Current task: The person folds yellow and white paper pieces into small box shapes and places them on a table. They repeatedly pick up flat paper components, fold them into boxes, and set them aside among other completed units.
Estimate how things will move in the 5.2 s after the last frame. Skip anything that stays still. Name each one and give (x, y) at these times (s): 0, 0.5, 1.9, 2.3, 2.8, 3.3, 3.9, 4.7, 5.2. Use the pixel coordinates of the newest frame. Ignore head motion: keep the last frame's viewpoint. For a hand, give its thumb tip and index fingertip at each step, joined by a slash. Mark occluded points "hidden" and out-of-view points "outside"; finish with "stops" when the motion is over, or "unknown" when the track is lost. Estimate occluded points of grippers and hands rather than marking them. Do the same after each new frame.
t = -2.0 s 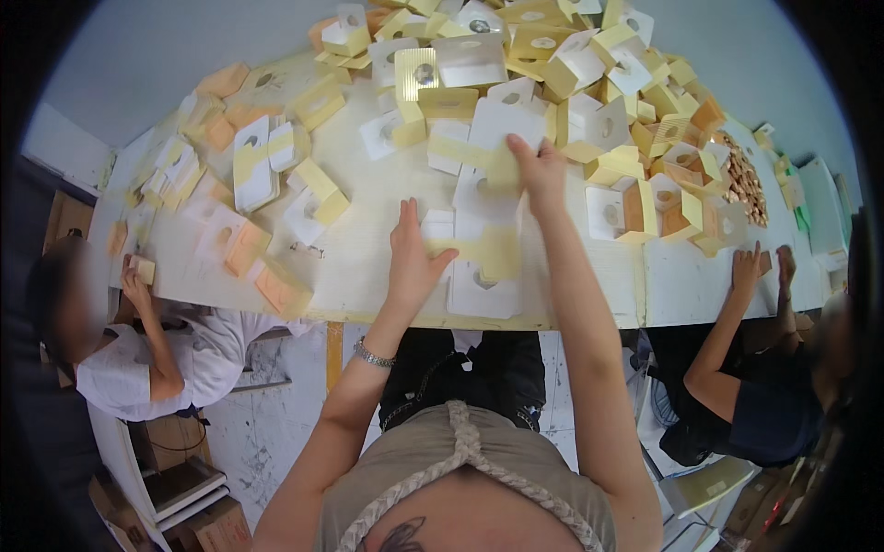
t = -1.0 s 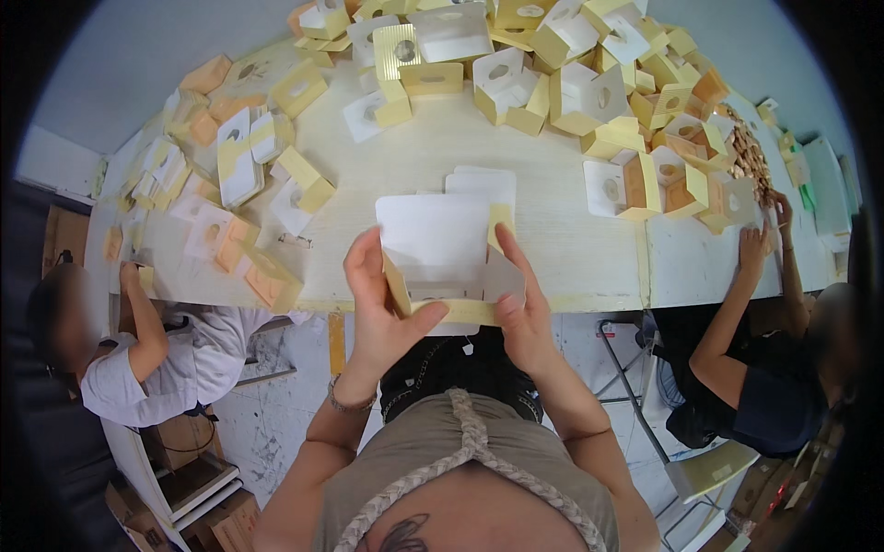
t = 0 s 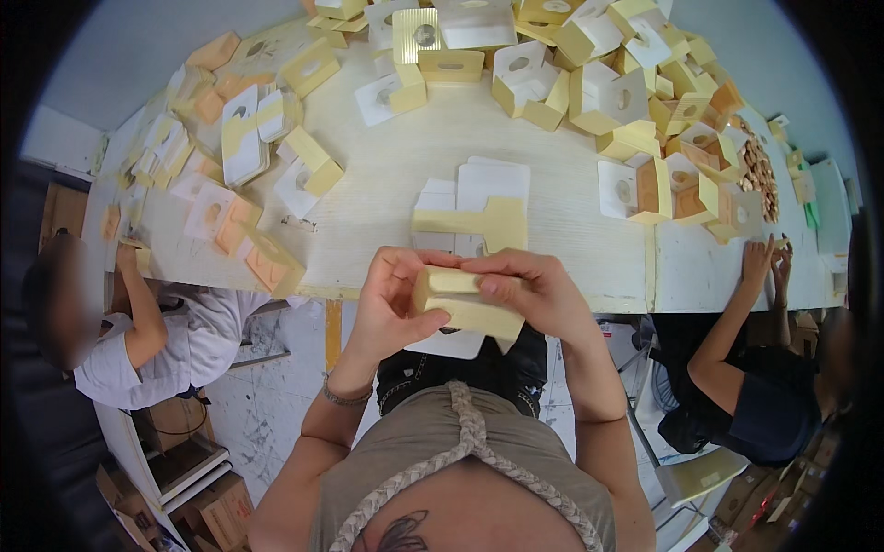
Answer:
yellow and white paper box: (483, 221) (483, 221) (483, 221) (510, 202) (489, 254) (471, 271) (469, 294) (462, 290) (460, 290)
left hand: (448, 317)/(423, 267) (439, 292)/(440, 262) (417, 231)/(393, 193) (429, 236)/(408, 200) (473, 312)/(455, 216) (448, 298)/(448, 271) (441, 298)/(430, 267) (421, 279)/(435, 265) (420, 275)/(438, 265)
right hand: (480, 286)/(467, 268) (469, 280)/(459, 263) (519, 144)/(549, 124) (532, 203)/(539, 191) (496, 239)/(511, 199) (494, 279)/(493, 257) (472, 288)/(464, 263) (463, 323)/(485, 260) (494, 287)/(473, 264)

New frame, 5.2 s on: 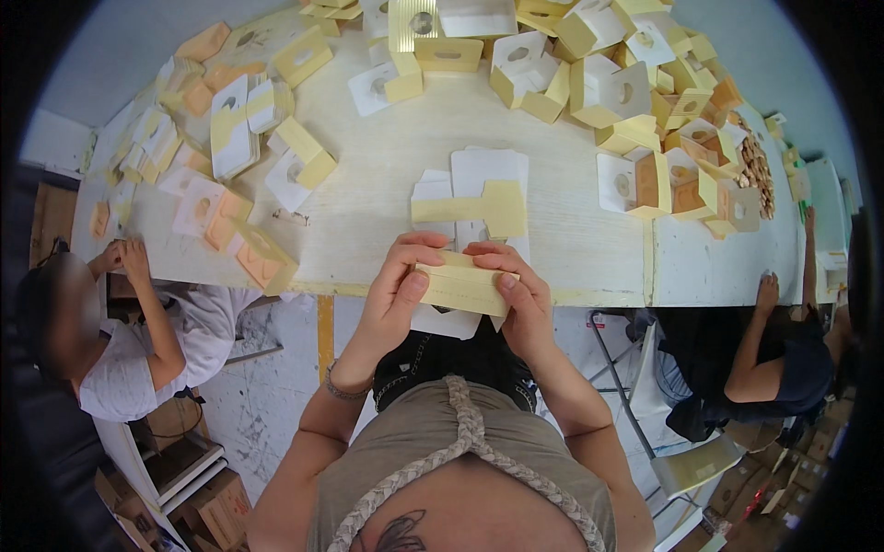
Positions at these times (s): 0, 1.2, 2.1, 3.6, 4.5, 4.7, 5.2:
yellow and white paper box: (482, 208) (489, 213) (466, 241) (466, 282) hidden hidden hidden
left hand: (420, 271)/(437, 260) (437, 242)/(417, 203) (443, 268)/(418, 202) (428, 267)/(432, 257) (210, 258)/(173, 249) (211, 218)/(188, 189) (217, 189)/(197, 174)
right hand: (495, 282)/(474, 260) (500, 210)/(535, 174) (507, 256)/(512, 205) (462, 317)/(478, 266) (288, 287)/(259, 227) (269, 268)/(248, 238) (244, 220)/(238, 194)

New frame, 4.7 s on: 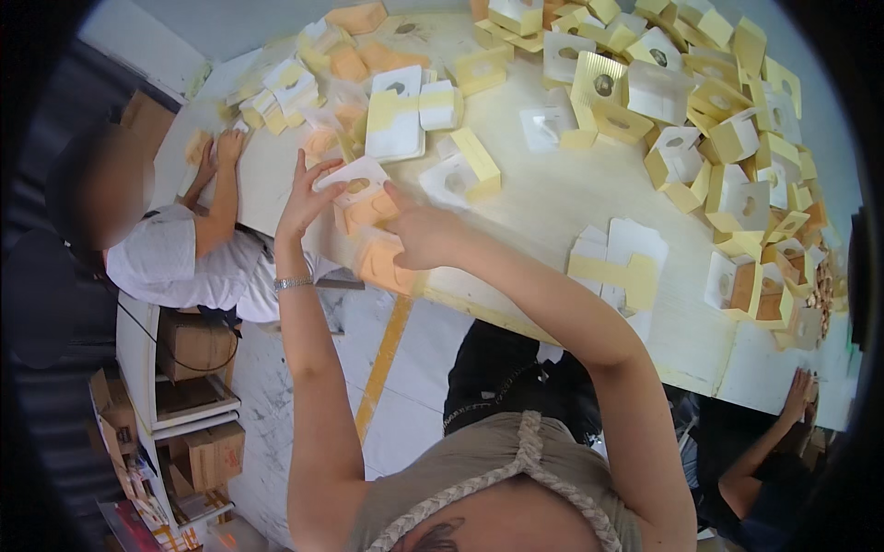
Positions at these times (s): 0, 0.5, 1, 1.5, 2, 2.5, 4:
bunch of open orange and yellow boxes: (367, 218) (365, 195) (393, 244) (800, 302) (797, 275) stops
left hand: (344, 191)/(326, 154) (354, 165)/(333, 142) (356, 210)/(333, 161) (793, 294)/(809, 239) (668, 112)/(682, 88) (327, 84)/(314, 91) (578, 283)/(568, 225)
right hand: (401, 263)/(384, 226) (383, 207)/(382, 179) (429, 247)/(418, 220) (826, 361)/(828, 351) (813, 303)/(825, 308) (814, 296)/(829, 296) (621, 261)/(647, 242)

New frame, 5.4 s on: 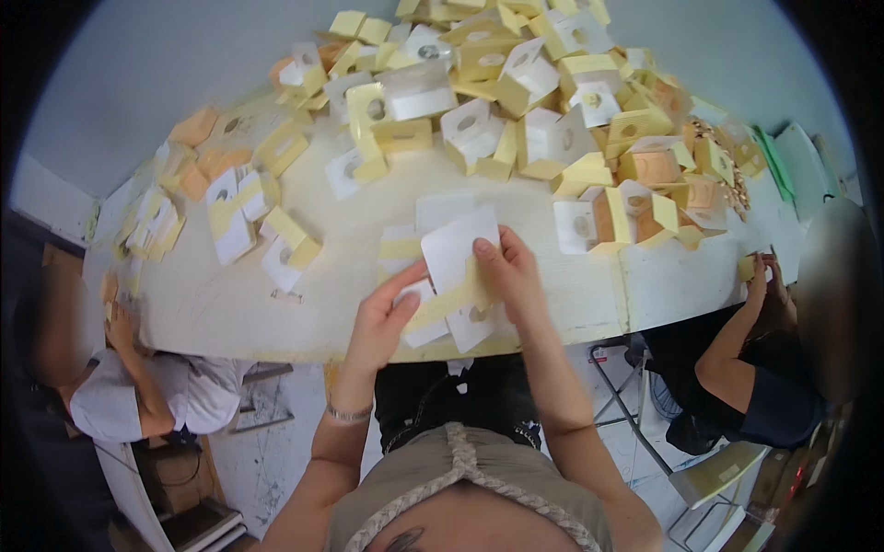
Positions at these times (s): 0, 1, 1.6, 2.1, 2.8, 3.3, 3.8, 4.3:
yellow and white paper box: (456, 283) (418, 305) (436, 326) (421, 336) hidden hidden hidden hidden
yellow and white paper box: (431, 221) (431, 221) (431, 221) (431, 221) (444, 252) (445, 262) (425, 299) (432, 323)
left hand: (416, 301)/(404, 253) (414, 342)/(411, 315) (434, 340)/(402, 297) (421, 334)/(410, 317) (412, 280)/(385, 254) (416, 293)/(403, 255) (427, 325)/(400, 278) (438, 327)/(417, 302)
right hand: (469, 251)/(474, 231) (431, 331)/(430, 314) (442, 313)/(432, 297) (426, 365)/(422, 321) (457, 272)/(492, 218) (445, 242)/(466, 214) (451, 330)/(458, 272) (443, 312)/(445, 299)

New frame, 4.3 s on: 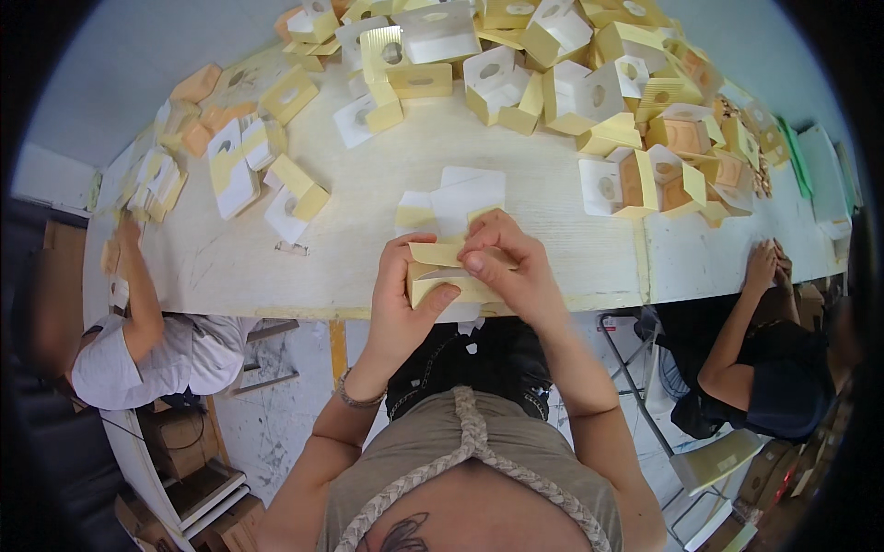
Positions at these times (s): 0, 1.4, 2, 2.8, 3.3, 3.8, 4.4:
yellow and white paper box: (463, 203) (469, 238) (463, 258) (450, 277) (450, 289) (437, 289) hidden
yellow and white paper box: hidden (479, 197) (479, 197) (479, 197) (479, 197) (479, 197) (471, 226)
left hand: (454, 282)/(431, 253) (432, 255)/(403, 214) (438, 319)/(427, 244) (432, 287)/(434, 269) (443, 307)/(415, 256) (423, 286)/(413, 267) (455, 238)/(406, 187)
right hand: (461, 265)/(463, 251) (480, 250)/(514, 198) (476, 246)/(494, 197) (461, 273)/(456, 268) (455, 275)/(441, 256) (450, 322)/(455, 272) (484, 221)/(523, 171)

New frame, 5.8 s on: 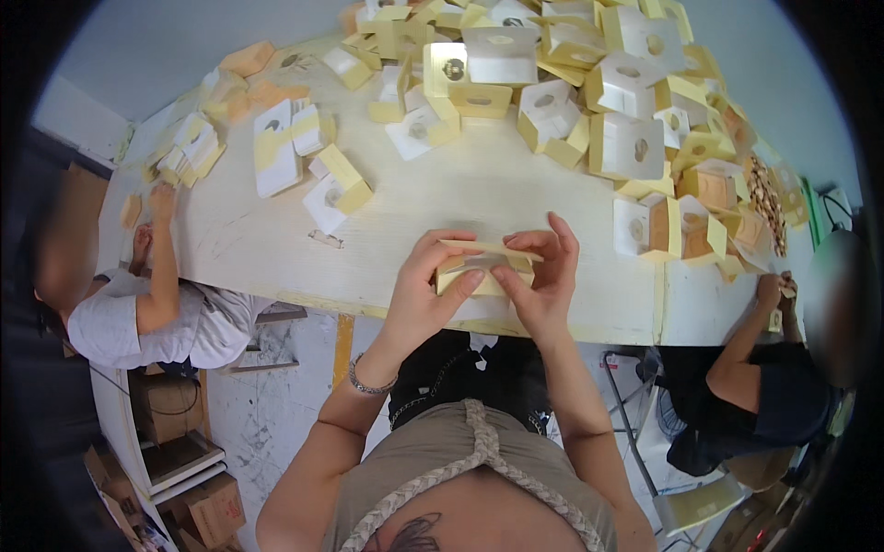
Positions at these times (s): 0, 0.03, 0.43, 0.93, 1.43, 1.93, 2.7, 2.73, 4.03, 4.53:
yellow and white paper box: (483, 268) (485, 267) (478, 285) (462, 293) (492, 124) stops
closed orange box: (349, 16) (349, 16) (349, 16) (349, 16) (349, 16) (350, 27) (256, 235) (269, 248) (283, 216) (283, 216)
closed orange box: hidden hidden hidden hidden hidden (404, 11) (404, 11) (404, 11) (343, 38) (443, 245)
left hand: (480, 280)/(479, 252) (483, 279)/(479, 249) (473, 319)/(427, 230) (427, 264)/(450, 263) (338, 32)/(332, 21) (367, 28)/(344, 20) (286, 258)/(233, 242) (301, 273)/(244, 267) (314, 39)/(311, 50) (438, 261)/(418, 208)
right hand: (491, 275)/(529, 225) (493, 273)/(525, 225) (487, 275)/(478, 251) (465, 323)/(476, 283) (544, 215)/(543, 196) (509, 286)/(508, 284) (520, 240)/(515, 233) (519, 241)/(514, 234) (491, 215)/(497, 186) (465, 227)/(466, 229)

